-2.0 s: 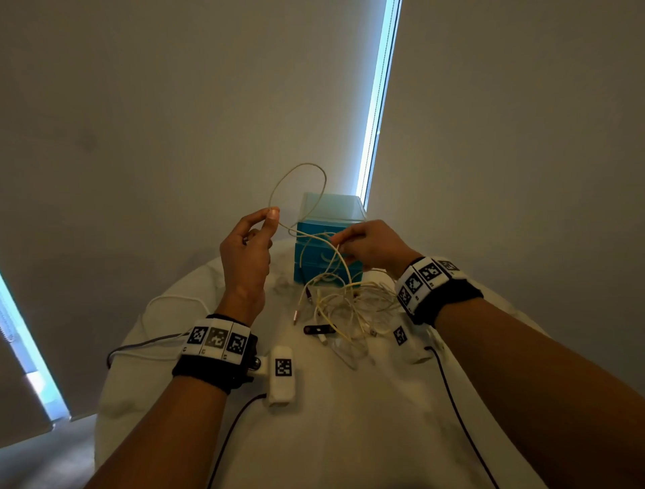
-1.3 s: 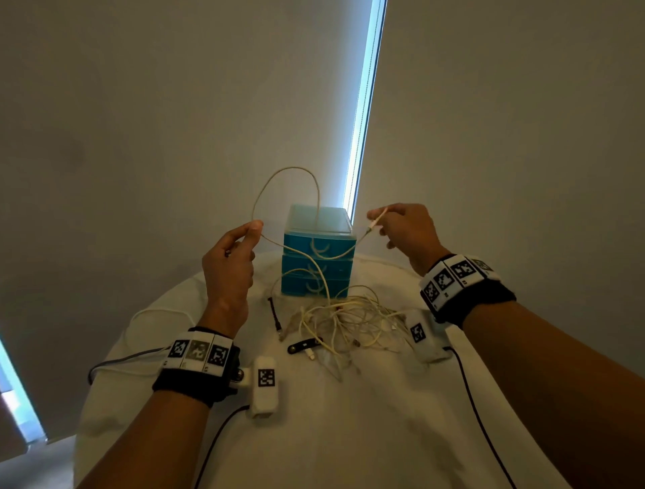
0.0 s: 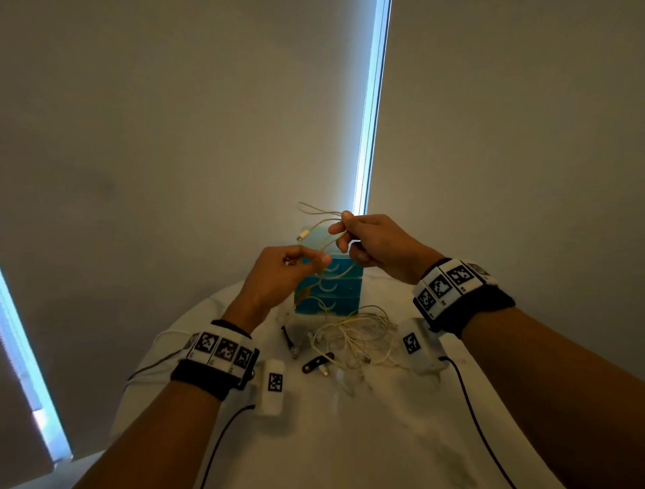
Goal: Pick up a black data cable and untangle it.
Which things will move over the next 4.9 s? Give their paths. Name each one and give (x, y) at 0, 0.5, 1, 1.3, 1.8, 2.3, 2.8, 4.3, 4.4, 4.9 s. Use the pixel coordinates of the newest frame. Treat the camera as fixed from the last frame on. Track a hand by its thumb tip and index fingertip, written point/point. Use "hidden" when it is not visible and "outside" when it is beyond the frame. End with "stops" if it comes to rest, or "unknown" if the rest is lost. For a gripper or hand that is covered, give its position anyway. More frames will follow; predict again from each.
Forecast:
bunch of black and white data cables: (289, 261) (271, 253) (254, 246) (268, 256) (308, 282) (319, 265) (310, 278) (335, 274) stops
pale yellow data cable: (328, 227) (302, 211) (283, 256) (284, 264) hidden hidden hidden hidden hidden hidden
left hand: (325, 255)/(324, 254) (185, 225)/(153, 213) (249, 200)/(275, 234) (272, 197)/(283, 229) (336, 220)/(336, 251) (316, 262)/(311, 261) (265, 287)/(228, 314) (316, 240)/(336, 262) (321, 244)/(332, 280) (332, 247)/(343, 279)
right hand: (349, 212)/(332, 234) (318, 189)/(313, 199) (299, 252)/(297, 261) (286, 282)/(287, 289) (288, 292)/(280, 294) (312, 274)/(309, 279) (343, 241)/(340, 261) (352, 238)/(323, 265) (348, 250)/(329, 271) (351, 244)/(340, 270)

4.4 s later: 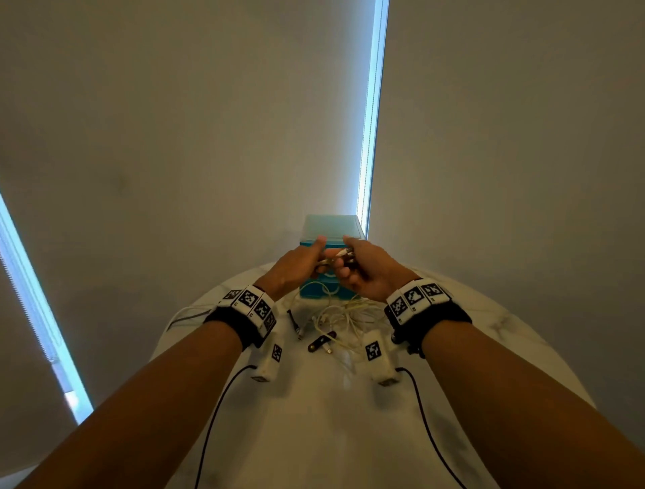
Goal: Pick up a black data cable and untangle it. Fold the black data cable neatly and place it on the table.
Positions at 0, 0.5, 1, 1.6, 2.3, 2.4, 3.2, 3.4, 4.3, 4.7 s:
bunch of black and white data cables: (339, 258) (337, 254) (351, 262) (316, 267) (327, 302) (326, 302) (314, 272) (324, 283) (265, 244) (270, 244)
pale yellow data cable: hidden hidden hidden (344, 319) (351, 328) (351, 334) (353, 294) (341, 297) (319, 275) (330, 262)
left hand: (322, 231)/(333, 264) (332, 233)/(343, 263) (350, 248)/(353, 268) (314, 252)/(320, 275) (341, 320)/(343, 320) (340, 321)/(341, 322) (330, 269)/(332, 284) (345, 281)/(328, 303) (271, 235)/(285, 235) (278, 234)/(285, 245)
right hand: (348, 236)/(330, 256) (351, 229)/(340, 254) (355, 237)/(352, 251) (350, 315)/(358, 328) (367, 342)/(375, 338) (359, 328)/(371, 330) (369, 275)/(356, 278) (356, 279)/(348, 280) (344, 309)/(345, 304) (360, 286)/(359, 288)

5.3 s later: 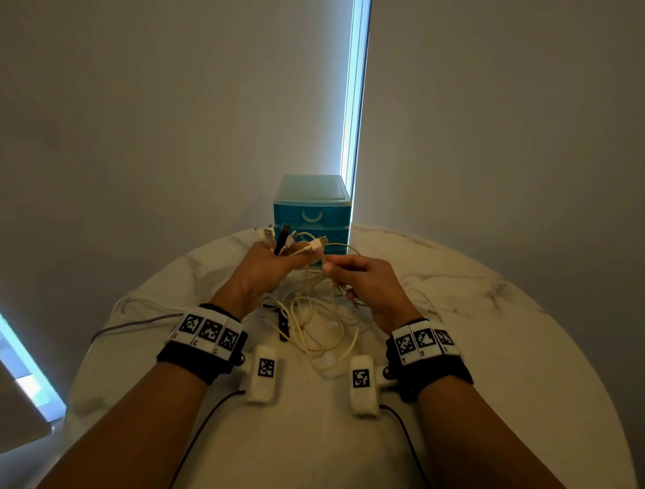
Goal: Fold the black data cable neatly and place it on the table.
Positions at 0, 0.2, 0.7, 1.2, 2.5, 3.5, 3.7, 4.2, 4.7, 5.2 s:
bunch of black and white data cables: (278, 242) (263, 231) (222, 221) (243, 221) (272, 231) (180, 217) (192, 216) (282, 239) (279, 233) (199, 212)
pale yellow data cable: (321, 264) (317, 257) (301, 239) (306, 241) (303, 224) (258, 218) (270, 217) (339, 239) (327, 231) (272, 219)
left hand: (318, 245)/(312, 246) (305, 231)/(300, 238) (269, 202)/(263, 214) (292, 213)/(289, 221) (318, 235)/(313, 242) (210, 180)/(219, 187) (227, 188)/(234, 194) (325, 253)/(319, 252) (317, 249)/(306, 253) (245, 190)/(231, 211)
right hand: (329, 267)/(329, 260) (331, 291)/(324, 265) (341, 289)/(336, 276) (326, 288)/(326, 279) (331, 264)/(329, 254) (331, 305)/(324, 287) (336, 295)/(337, 280) (333, 275)/(337, 261) (328, 284)/(333, 269) (352, 289)/(347, 273)

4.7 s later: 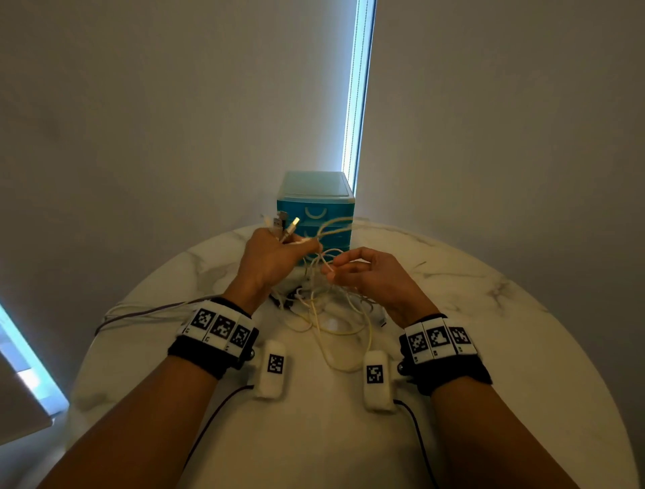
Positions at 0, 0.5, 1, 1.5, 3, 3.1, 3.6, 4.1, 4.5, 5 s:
bunch of black and white data cables: (282, 229) (202, 207) (213, 209) (251, 219) (225, 211) (215, 210) (210, 205) (218, 173) (26, 80) (162, 158)
pale yellow data cable: (331, 228) (276, 215) (281, 207) (353, 222) (316, 197) (315, 201) (296, 190) (299, 173) (183, 111) hidden
left hand: (321, 246)/(309, 250) (249, 185)/(234, 207) (251, 186)/(260, 204) (293, 208)/(296, 220) (265, 208)/(262, 215) (258, 205)/(255, 213) (254, 191)/(253, 196) (267, 179)/(261, 176) (116, 100)/(85, 119) (199, 169)/(187, 191)
right hand: (331, 281)/(336, 266) (355, 286)/(350, 270) (360, 253)/(356, 236) (400, 227)/(398, 218) (378, 278)/(367, 260) (389, 273)/(383, 255) (345, 197)/(352, 215) (319, 133)/(318, 152) (232, 135)/(226, 126) (193, 142)/(201, 137)

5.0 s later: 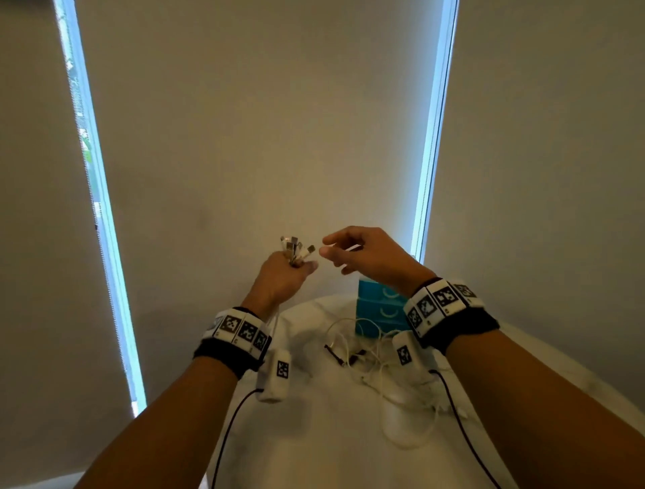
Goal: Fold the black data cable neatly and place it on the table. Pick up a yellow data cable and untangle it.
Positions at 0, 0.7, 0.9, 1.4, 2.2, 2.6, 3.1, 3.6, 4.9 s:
bunch of black and white data cables: (293, 252) (349, 281) (349, 279) (344, 293) (374, 306) (391, 296) (345, 297) (374, 318) (368, 315)
pale yellow data cable: hidden hidden hidden hidden hidden hidden (392, 332) (409, 335) (407, 318)
left hand: (316, 260)/(306, 275) (359, 284)/(357, 282) (363, 286)/(356, 289) (336, 322)/(313, 331) (385, 298)/(371, 279) (383, 266)/(388, 319) (367, 294)/(353, 307) (398, 319)/(393, 328) (387, 317)/(386, 330)
right hand: (322, 248)/(324, 242) (331, 250)/(352, 266) (356, 254)/(362, 261) (384, 253)/(391, 251) (401, 273)/(404, 277) (415, 281)/(411, 299) (394, 337)/(392, 342) (423, 332)/(417, 317) (428, 329)/(436, 317)

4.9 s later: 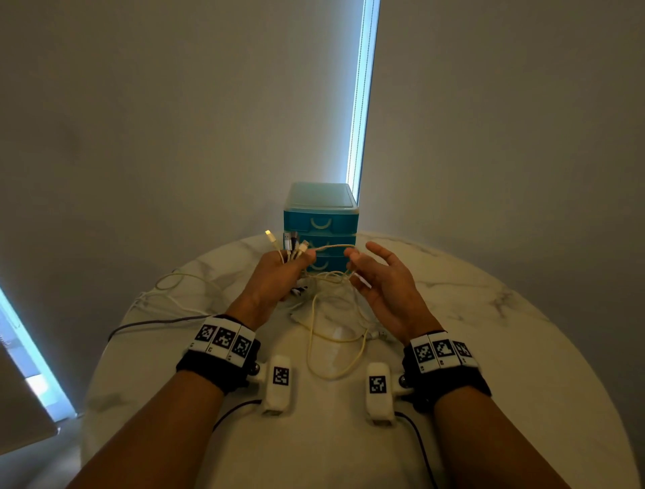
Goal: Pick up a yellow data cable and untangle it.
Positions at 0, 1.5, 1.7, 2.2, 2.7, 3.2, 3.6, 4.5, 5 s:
bunch of black and white data cables: (289, 248) (230, 232) (231, 230) (273, 243) (267, 236) (249, 229) (250, 230) (228, 234) (229, 232)
pale yellow data cable: (333, 247) (289, 247) (288, 242) (326, 248) (320, 248) (308, 243) (310, 247) (292, 218) (270, 241)
left hand: (311, 249)/(311, 263) (274, 219)/(252, 230) (276, 217)/(253, 229) (310, 255)/(303, 259) (304, 236)/(289, 240) (285, 225)/(268, 233) (286, 224)/(270, 233) (245, 220)/(243, 240) (251, 224)/(250, 242)
right hand: (355, 256)/(364, 244) (343, 298)/(342, 286) (349, 285)/(345, 275) (359, 252)/(355, 240) (349, 276)/(343, 275) (358, 278)/(353, 261) (336, 277)/(329, 265) (395, 175)/(367, 201) (282, 234)/(278, 237)

